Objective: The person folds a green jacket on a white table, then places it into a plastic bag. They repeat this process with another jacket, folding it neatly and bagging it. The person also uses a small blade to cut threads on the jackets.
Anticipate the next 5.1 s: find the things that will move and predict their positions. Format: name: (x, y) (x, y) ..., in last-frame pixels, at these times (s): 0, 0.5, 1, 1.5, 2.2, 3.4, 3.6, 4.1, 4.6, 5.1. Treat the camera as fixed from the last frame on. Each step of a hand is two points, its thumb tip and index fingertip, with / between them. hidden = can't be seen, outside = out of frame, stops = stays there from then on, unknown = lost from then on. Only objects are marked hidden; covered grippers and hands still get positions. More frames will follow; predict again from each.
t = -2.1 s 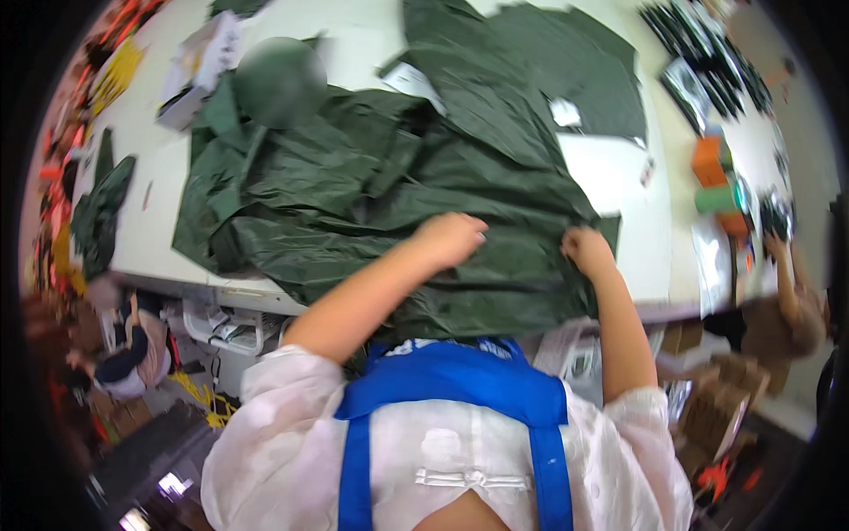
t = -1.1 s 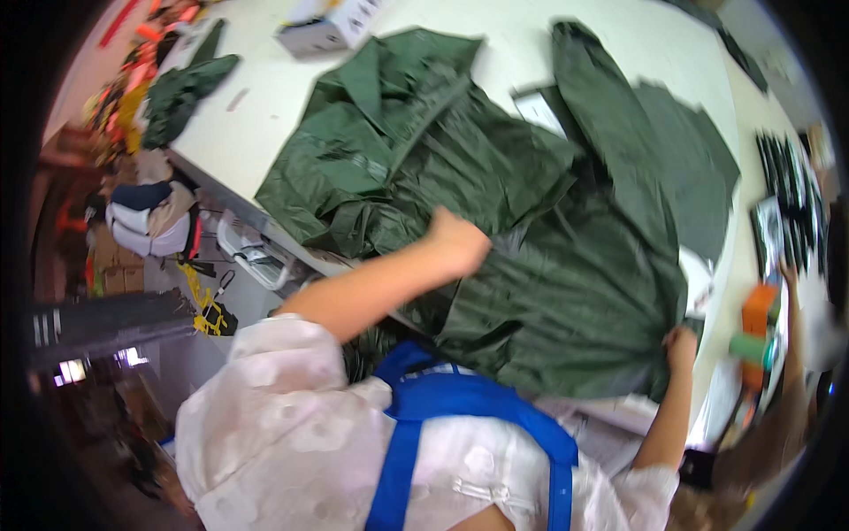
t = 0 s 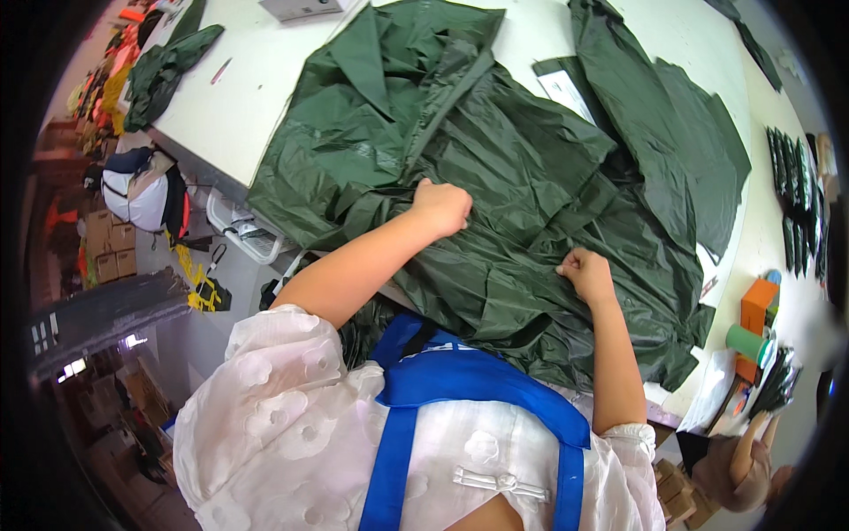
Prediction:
dark green jacket: (491, 192) (468, 186) (468, 175) (478, 167) (432, 167) (421, 190) (420, 191) (444, 190) (468, 193) (527, 193)
left hand: (460, 227)/(456, 218) (372, 206)/(366, 176) (364, 185)/(360, 178) (454, 113)/(452, 111) (375, 162)/(388, 151) (374, 185)/(389, 169) (378, 189)/(391, 173) (418, 221)/(410, 186) (413, 206)/(408, 190) (427, 214)/(419, 197)
right hand: (562, 270)/(570, 266) (552, 231)/(561, 223) (400, 211)/(398, 207) (414, 240)/(404, 230) (414, 244)/(401, 231) (441, 234)/(441, 234) (444, 233)/(444, 233) (436, 234)/(446, 222) (466, 227)/(473, 215) (706, 290)/(711, 295)

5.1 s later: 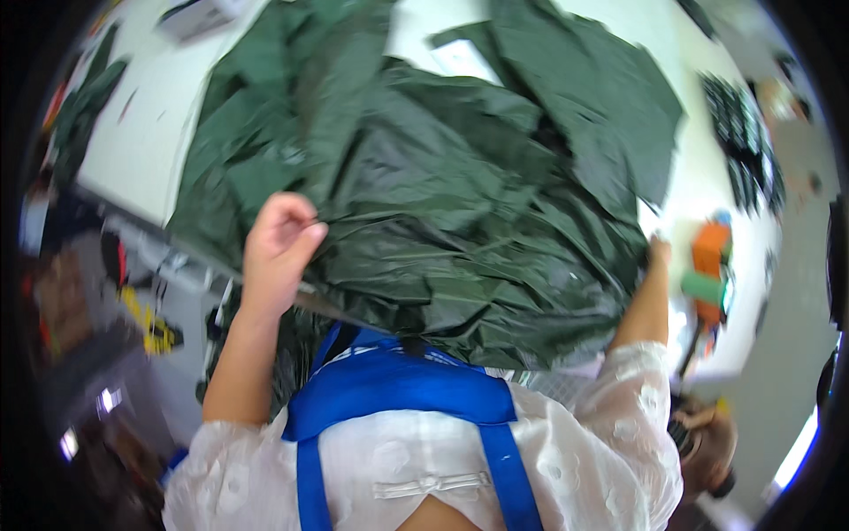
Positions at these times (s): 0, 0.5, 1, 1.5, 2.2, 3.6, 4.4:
dark green jacket: (424, 186) (358, 205) (317, 201) (329, 200) (318, 197) (314, 197) (317, 207)
small thread snips: hidden (574, 164) (314, 242) (322, 246) (297, 243) (317, 206) (335, 230)
left hand: (319, 233)/(306, 218) (342, 235)/(320, 216) (335, 240)/(309, 225) (333, 241)/(312, 227) (329, 243)/(310, 231) (267, 184)/(276, 188) (268, 185)/(281, 187)
right hand: (650, 236)/(657, 240) (594, 177)/(589, 157) (375, 247)/(361, 210) (380, 251)/(366, 215) (361, 246)/(346, 216) (359, 207)/(371, 176) (371, 233)/(375, 202)

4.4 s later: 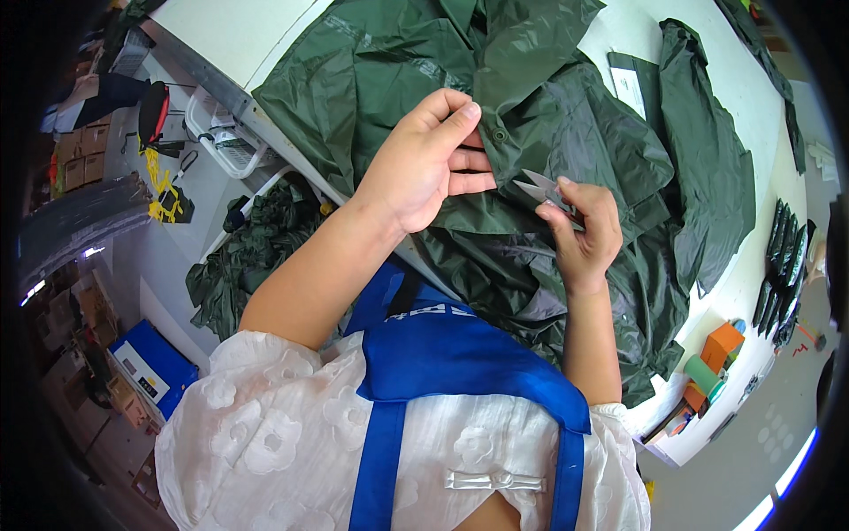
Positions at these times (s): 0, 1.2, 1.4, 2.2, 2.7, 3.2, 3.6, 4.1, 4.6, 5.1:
dark green jacket: (517, 159) (520, 157) (521, 153) (527, 152) (513, 151) (515, 152) (512, 163) (515, 147) (536, 151) (520, 158)
small thread snips: (552, 198) (525, 188) (537, 179) (569, 161) (567, 166) (598, 145) (521, 101) (564, 87) (566, 239) (515, 260)
left hand: (475, 106)/(481, 115) (470, 115)/(471, 121) (466, 116)/(474, 121) (510, 159)/(513, 100) (516, 167)/(523, 103) (482, 162)/(503, 105) (476, 145)/(487, 84) (483, 180)/(479, 157) (476, 183)/(474, 193) (459, 187)/(457, 185)
right hand: (534, 207)/(561, 184) (518, 200)/(533, 174) (528, 195)/(546, 176) (542, 172)/(561, 134) (532, 164)/(537, 161) (574, 149)/(565, 144) (512, 133)/(496, 88) (535, 106)/(535, 100) (545, 233)/(547, 216) (505, 254)/(501, 235)

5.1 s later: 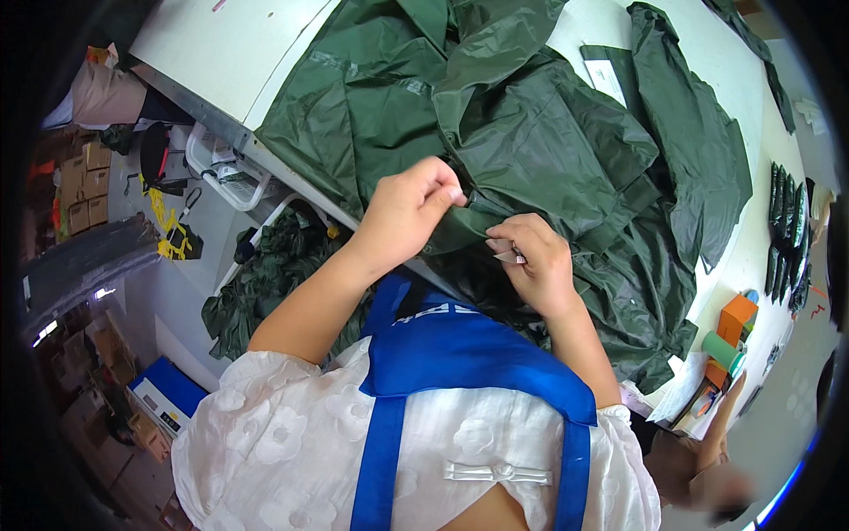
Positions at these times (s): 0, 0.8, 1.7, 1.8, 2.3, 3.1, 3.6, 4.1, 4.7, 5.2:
dark green jacket: (504, 159) (489, 167) (485, 163) (486, 160) stops
small thread snips: (512, 255) (510, 260) (499, 190) (491, 187) (479, 179) (519, 190) (501, 234) (503, 216) (504, 224) (517, 184)
left hand: (451, 193)/(450, 191) (439, 166)/(439, 169) (454, 163)/(455, 159) (452, 161)/(455, 162) (451, 164)/(455, 166) (457, 125)/(440, 127) (435, 108)/(436, 94) (435, 134)/(427, 81) (453, 167)/(442, 87) (463, 170)/(455, 87)
right hand: (503, 251)/(496, 233) (503, 259)/(494, 244) (497, 202)/(506, 172) (495, 202)/(503, 173) (489, 193)/(494, 169) (499, 195)/(515, 180) (488, 235)/(496, 199) (493, 216)/(490, 182) (475, 226)/(484, 200) (487, 184)/(496, 177)

